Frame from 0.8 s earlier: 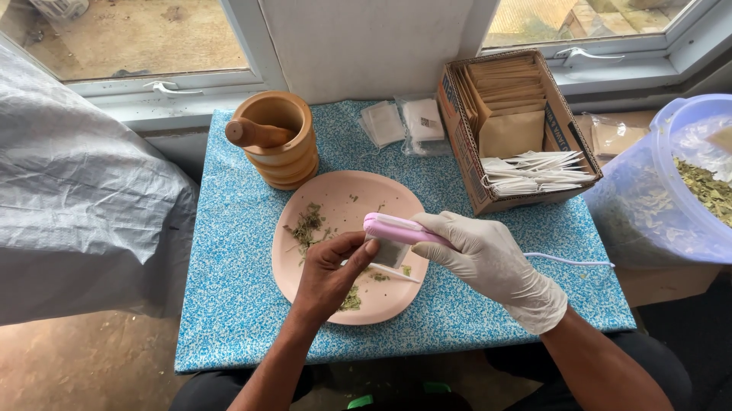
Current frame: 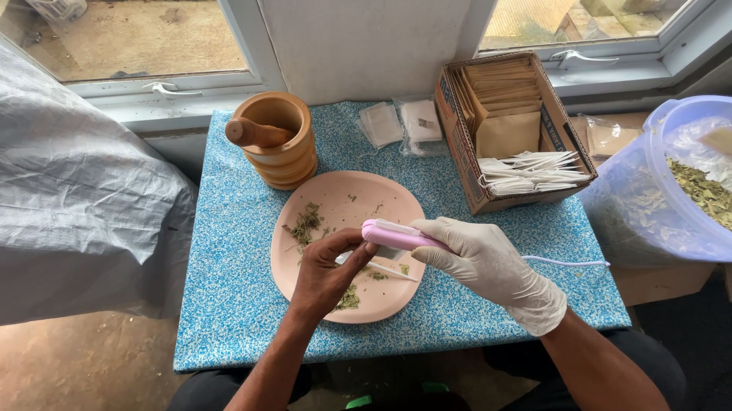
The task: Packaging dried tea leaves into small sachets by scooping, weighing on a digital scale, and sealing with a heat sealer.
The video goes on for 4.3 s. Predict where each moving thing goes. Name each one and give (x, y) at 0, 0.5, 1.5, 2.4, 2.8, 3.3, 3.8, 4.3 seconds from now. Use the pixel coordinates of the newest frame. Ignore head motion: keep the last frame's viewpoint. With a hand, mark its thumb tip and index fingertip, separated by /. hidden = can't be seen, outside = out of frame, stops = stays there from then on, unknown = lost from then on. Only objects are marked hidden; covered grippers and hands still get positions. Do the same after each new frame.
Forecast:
pink heat sealer: (423, 240) (422, 241) (459, 244) (552, 247) (545, 248) (526, 259) stops
white tea sachet: (389, 248) (388, 249) (371, 227) (352, 224) (351, 223) (368, 236) (375, 244) (377, 249)
left hand: (375, 246)/(383, 236) (376, 247)/(381, 240) (356, 240)/(361, 232) (337, 236)/(343, 222) (336, 237)/(342, 223) (350, 246)/(356, 238) (359, 254)/(365, 243) (366, 257)/(371, 247)
right hand: (416, 242)/(403, 217) (414, 250)/(401, 224) (459, 258)/(444, 215) (543, 257)/(564, 255) (537, 259)/(561, 253) (506, 231)/(494, 216) (382, 245)/(371, 213) (374, 245)/(367, 239)

